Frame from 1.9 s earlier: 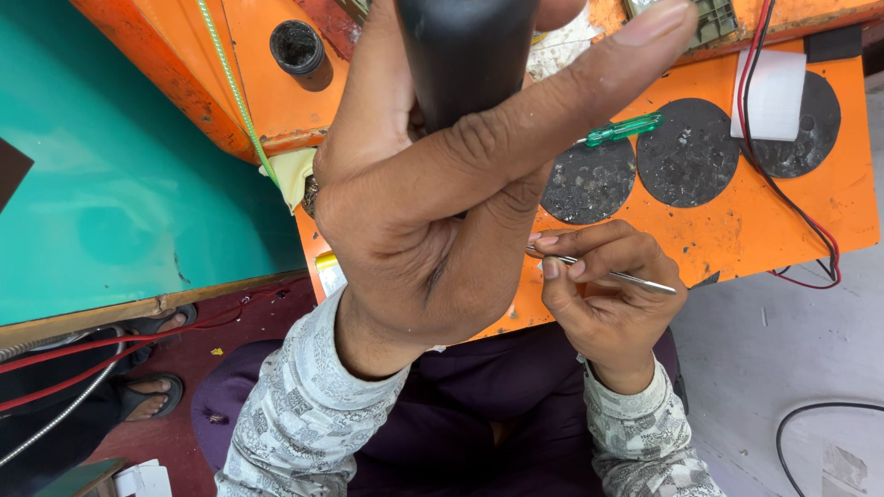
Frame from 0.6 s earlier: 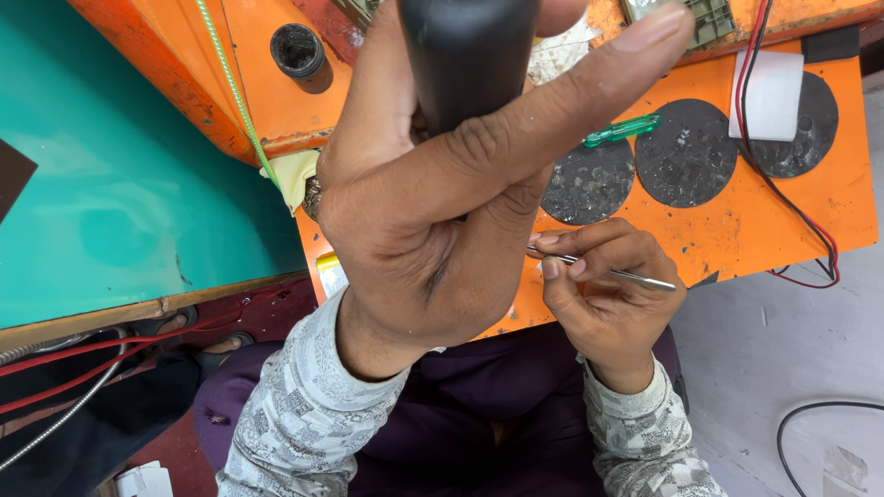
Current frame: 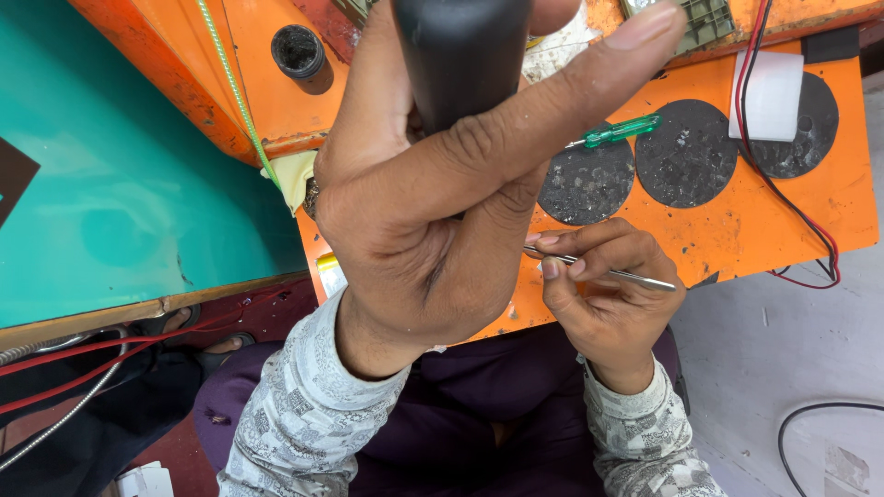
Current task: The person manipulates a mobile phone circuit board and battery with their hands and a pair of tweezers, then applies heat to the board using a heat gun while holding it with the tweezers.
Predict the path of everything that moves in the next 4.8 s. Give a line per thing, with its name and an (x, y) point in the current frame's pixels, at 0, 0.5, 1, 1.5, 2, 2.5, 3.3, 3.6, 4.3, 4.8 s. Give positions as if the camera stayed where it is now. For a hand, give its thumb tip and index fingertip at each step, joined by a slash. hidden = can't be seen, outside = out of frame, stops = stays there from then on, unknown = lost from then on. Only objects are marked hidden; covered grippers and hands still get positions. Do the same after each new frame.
black heat gun with metal hose: (461, 58) (463, 58) (466, 61) (554, 58) outside (715, 53) (576, 33) (500, 118) (523, 116) (529, 113)
metal tweezers: (601, 269) (601, 269) (601, 269) (596, 266) (590, 275) (585, 286) (580, 281) (570, 274) stops
left hand: (551, 77)/(582, 64) (555, 71)/(587, 58) (556, 69)/(589, 56) (587, 63)/(629, 46) (728, 58)/(809, 45) (712, 33)/(777, 25) (618, 47)/(669, 35) (609, 32)/(660, 18) (590, 58)/(709, 21) (595, 52)/(704, 36)
right hand: (547, 258)/(579, 264) (547, 258)/(579, 264) (545, 258)/(578, 265) (538, 263)/(571, 265) (517, 272)/(554, 228) (524, 275)/(552, 280) (526, 263)/(555, 272) stops

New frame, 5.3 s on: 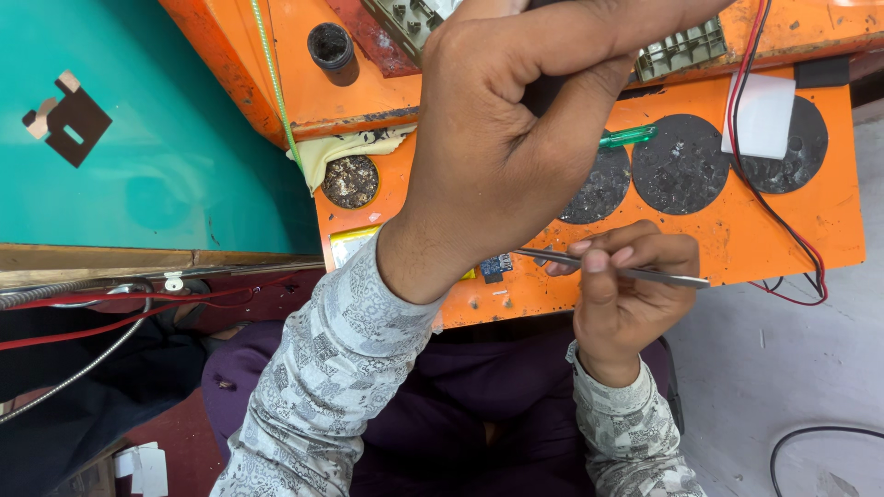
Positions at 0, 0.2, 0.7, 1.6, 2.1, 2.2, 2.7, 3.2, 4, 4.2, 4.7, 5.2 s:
black heat gun with metal hose: (541, 94) (545, 94) (543, 94) (545, 94) (544, 95) (545, 95) (544, 97) (544, 96) (539, 94) (542, 94) (544, 94) (595, 23)
metal tweezers: (608, 268) (603, 262) (586, 258) (582, 260) (584, 262) (584, 262) (589, 266) (586, 266) stops
left hand: (603, 42)/(685, 22) (611, 37)/(696, 24) (604, 42)/(684, 22) (597, 48)/(684, 26) (603, 48)/(688, 22) (599, 53)/(686, 24) (595, 54)/(687, 28) (601, 49)/(690, 30) (605, 52)/(689, 30) (604, 49)/(689, 26) (607, 46)/(689, 26) (630, 64)/(707, 57)
right hand: (597, 247)/(623, 249) (568, 246)/(599, 244) (538, 251)/(576, 244) (535, 250)/(570, 247) (535, 252)/(573, 249) (536, 251)/(572, 250) stops

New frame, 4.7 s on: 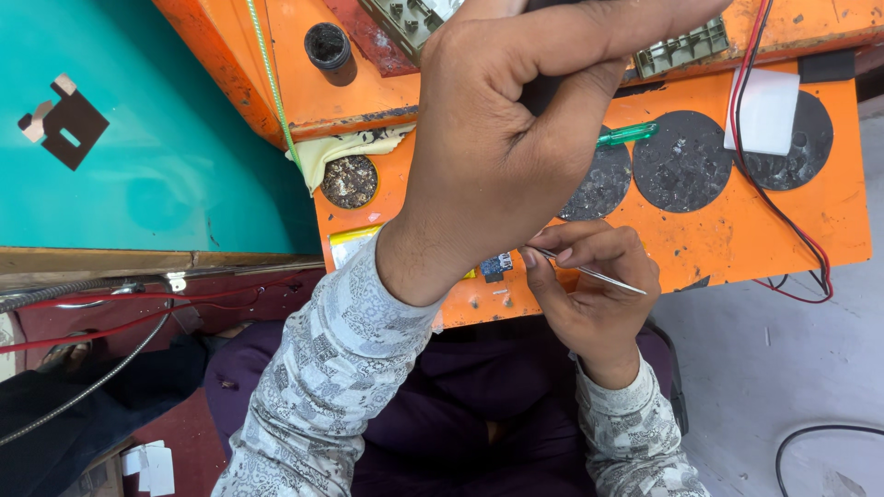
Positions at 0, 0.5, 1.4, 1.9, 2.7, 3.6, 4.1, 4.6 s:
black heat gun with metal hose: (540, 94) (590, 23) (663, 9) (681, 23) (680, 27) (660, 32) (651, 37) (650, 38)
left hand: (603, 45)/(684, 25) (626, 63)/(703, 55) (697, 98)/(800, 73) (703, 95)/(825, 77) (709, 101)/(830, 88) (725, 92)/(844, 84) (730, 96)/(842, 83) (732, 100)/(841, 89)
right hand: (532, 254)/(570, 254) (533, 255)/(570, 256) (527, 248)/(560, 238) (527, 253)/(564, 248) (525, 254)/(566, 249) stops

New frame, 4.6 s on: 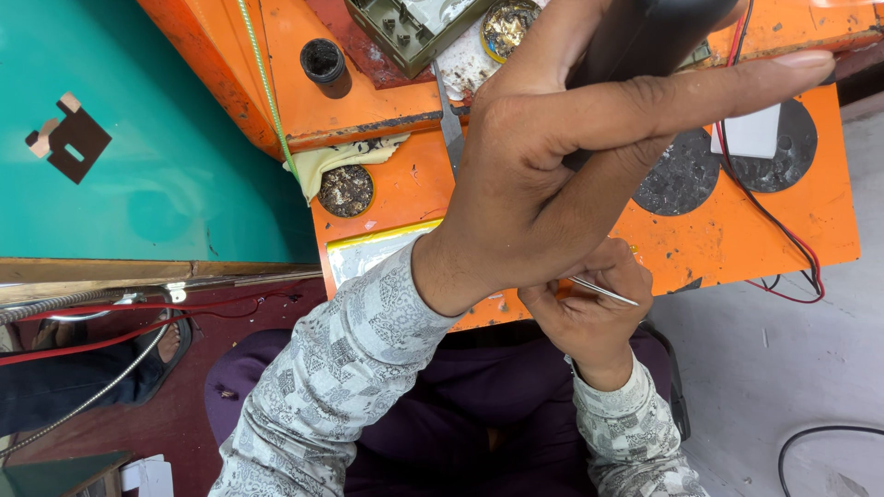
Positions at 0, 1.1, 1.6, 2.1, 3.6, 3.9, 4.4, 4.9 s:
black heat gun with metal hose: (641, 47) (653, 51) (686, 84) (737, 263) (661, 208) stops
metal tweezers: (584, 283) (713, 234) (681, 213) hidden (613, 229) stops
left hand: (723, 106)/(829, 94) (705, 125)/(781, 117) (708, 143)/(806, 152) (768, 333)/(821, 309) (492, 299)/(496, 256) (493, 297)/(490, 249) (495, 299)/(496, 254) (494, 300)/(497, 257)
right hand: (522, 267)/(565, 259) (694, 223)/(722, 234) (664, 207)/(701, 183) (812, 462)/outside (740, 310)/(790, 268) (743, 314)/(793, 272) (747, 312)/(791, 267) (742, 310)/(785, 266)

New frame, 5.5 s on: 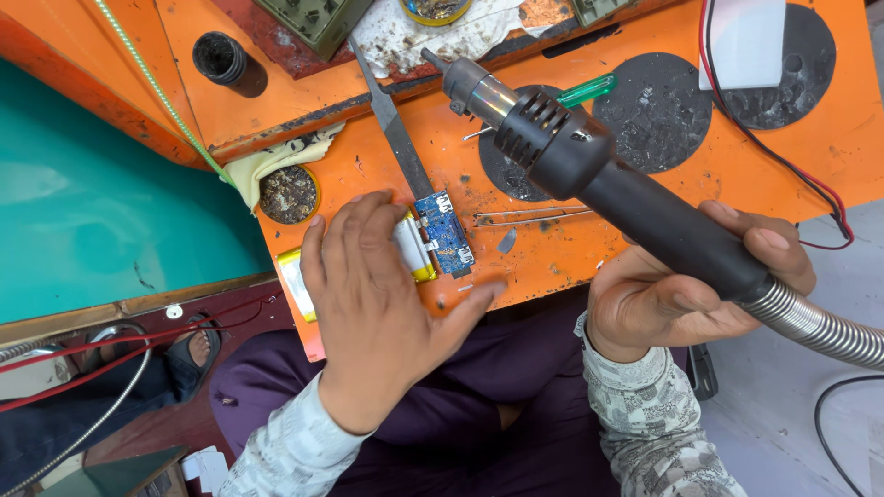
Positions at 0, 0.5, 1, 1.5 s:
left hand: (494, 284)/(396, 201) (471, 265)/(396, 211) (475, 270)/(423, 247) (476, 265)/(408, 229)

